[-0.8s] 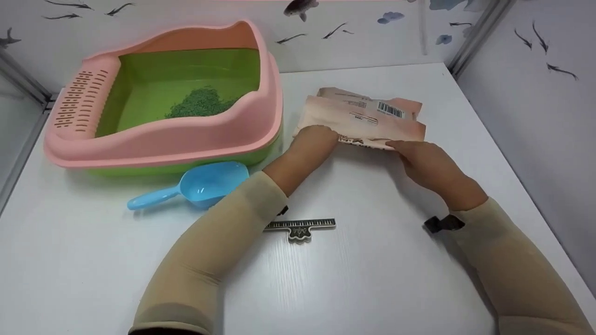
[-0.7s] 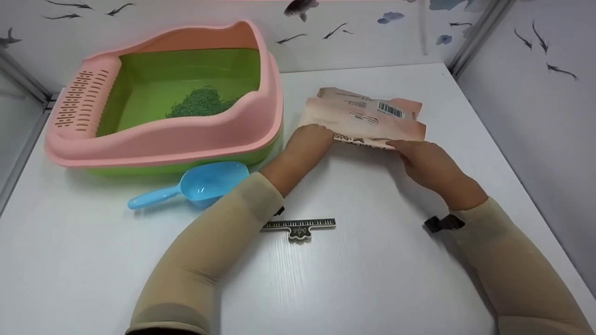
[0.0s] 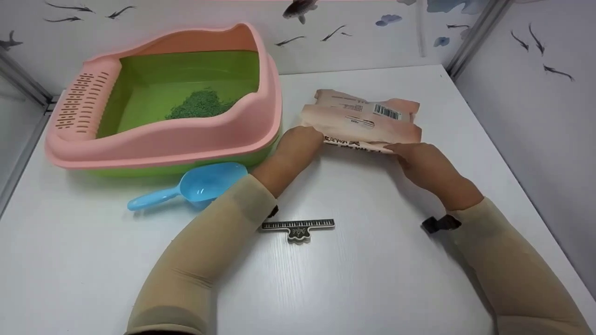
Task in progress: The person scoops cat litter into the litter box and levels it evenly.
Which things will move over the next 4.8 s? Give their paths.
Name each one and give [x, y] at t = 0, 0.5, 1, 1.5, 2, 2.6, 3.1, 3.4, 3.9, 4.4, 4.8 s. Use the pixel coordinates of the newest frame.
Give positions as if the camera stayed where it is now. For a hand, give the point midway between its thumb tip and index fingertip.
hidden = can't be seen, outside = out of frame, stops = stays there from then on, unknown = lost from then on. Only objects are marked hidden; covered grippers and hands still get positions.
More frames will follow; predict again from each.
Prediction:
long metal sealing clip: [298, 226] [298, 226] [298, 226] [298, 226] [299, 226] [298, 224] [296, 220] [295, 218] [296, 213] [318, 181] [342, 154]
left hand: [317, 143] [313, 150] [319, 219] [308, 240] [308, 233] [304, 231] [304, 225] [305, 221] [304, 219] [323, 187] [348, 156]

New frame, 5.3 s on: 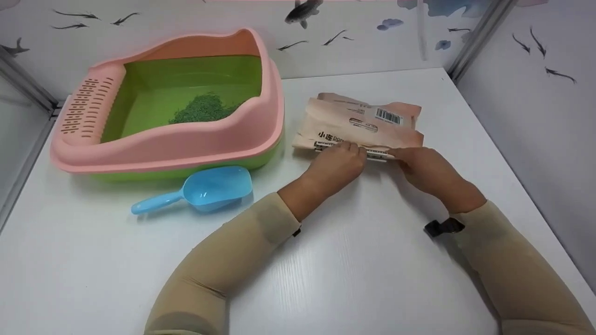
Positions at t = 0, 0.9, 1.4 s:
long metal sealing clip: [351, 153] [359, 162] [353, 167]
left hand: [359, 155] [358, 169] [357, 174]
right hand: [393, 161] [391, 170] [389, 180]

